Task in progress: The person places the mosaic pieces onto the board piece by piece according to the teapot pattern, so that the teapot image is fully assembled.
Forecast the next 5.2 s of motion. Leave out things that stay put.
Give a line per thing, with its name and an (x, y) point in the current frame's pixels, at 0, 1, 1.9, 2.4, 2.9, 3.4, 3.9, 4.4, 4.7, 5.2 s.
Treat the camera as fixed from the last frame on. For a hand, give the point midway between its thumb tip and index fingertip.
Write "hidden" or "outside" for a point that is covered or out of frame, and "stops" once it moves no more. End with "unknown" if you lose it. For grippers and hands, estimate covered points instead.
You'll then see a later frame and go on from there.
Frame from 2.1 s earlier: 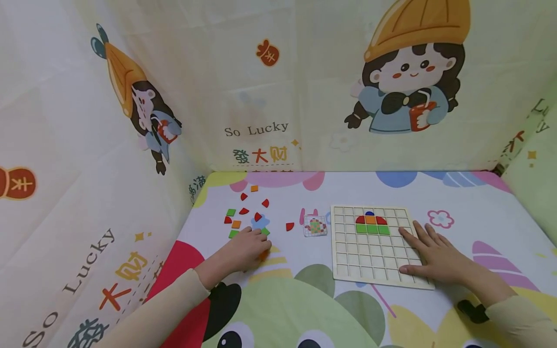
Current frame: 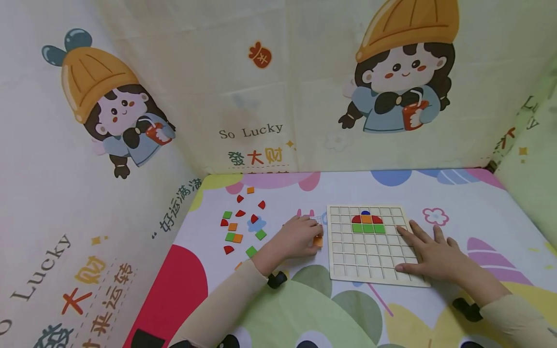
orange square tile: (319, 242) (357, 237) stops
left hand: (318, 245) (359, 240) (361, 238) (359, 241) (355, 245) (345, 255) (329, 265) (301, 269) (274, 265) (255, 261)

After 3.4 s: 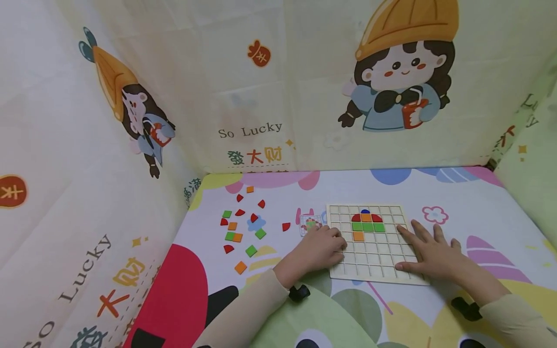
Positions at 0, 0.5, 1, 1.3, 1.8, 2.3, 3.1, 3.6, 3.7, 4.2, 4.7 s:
green square tile: (252, 251) (252, 251) (252, 251) (252, 251) (252, 251) (252, 252) (253, 251) (256, 252) (256, 252) (259, 255) (271, 249)
left hand: (345, 254) (329, 265) (301, 269) (273, 264) (254, 260) (251, 259) (252, 257) (254, 258) (254, 258) (257, 263) (269, 256)

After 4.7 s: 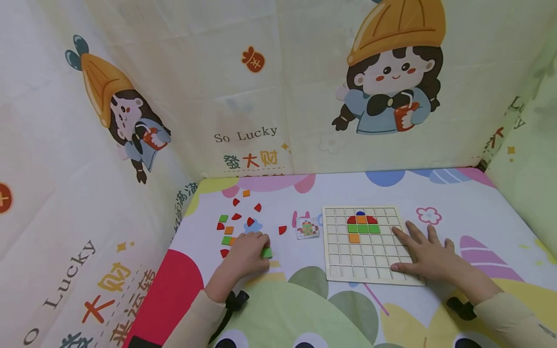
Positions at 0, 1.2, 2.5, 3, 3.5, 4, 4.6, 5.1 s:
green square tile: (267, 252) (304, 240) (349, 239) (361, 238) stops
left hand: (265, 259) (303, 245) (349, 243) (360, 242) (366, 240) (366, 242) (356, 243) (346, 247)

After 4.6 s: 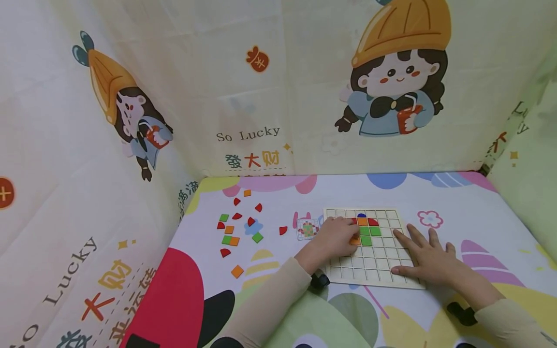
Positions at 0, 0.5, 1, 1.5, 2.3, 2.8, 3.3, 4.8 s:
orange square tile: (238, 272) (238, 272) (238, 272) (238, 272) (237, 273) (237, 273) (237, 276) (279, 256)
left hand: (358, 245) (347, 249) (327, 260) (302, 270) (252, 277) (236, 286) (235, 287) (278, 262)

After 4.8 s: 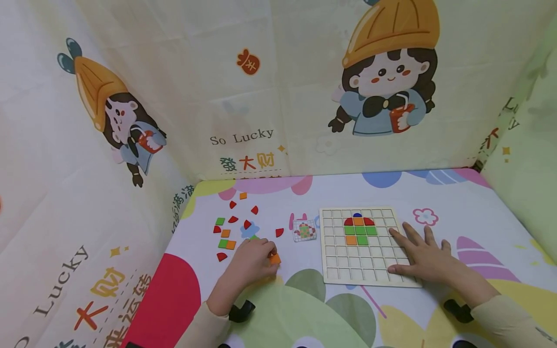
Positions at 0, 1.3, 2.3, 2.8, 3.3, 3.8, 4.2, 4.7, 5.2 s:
orange square tile: (275, 259) (326, 241) (358, 239) (368, 239) (374, 238) stops
left hand: (274, 265) (325, 246) (359, 245) (367, 245) (374, 242) (374, 244) (374, 247) (362, 246) (346, 247)

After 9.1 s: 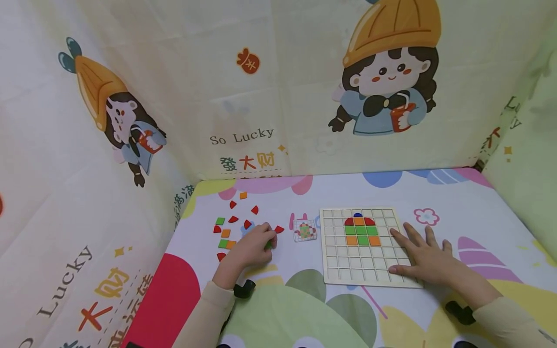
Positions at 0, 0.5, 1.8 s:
green square tile: (268, 245) (285, 245) (333, 246)
left hand: (270, 253) (288, 251) (335, 251)

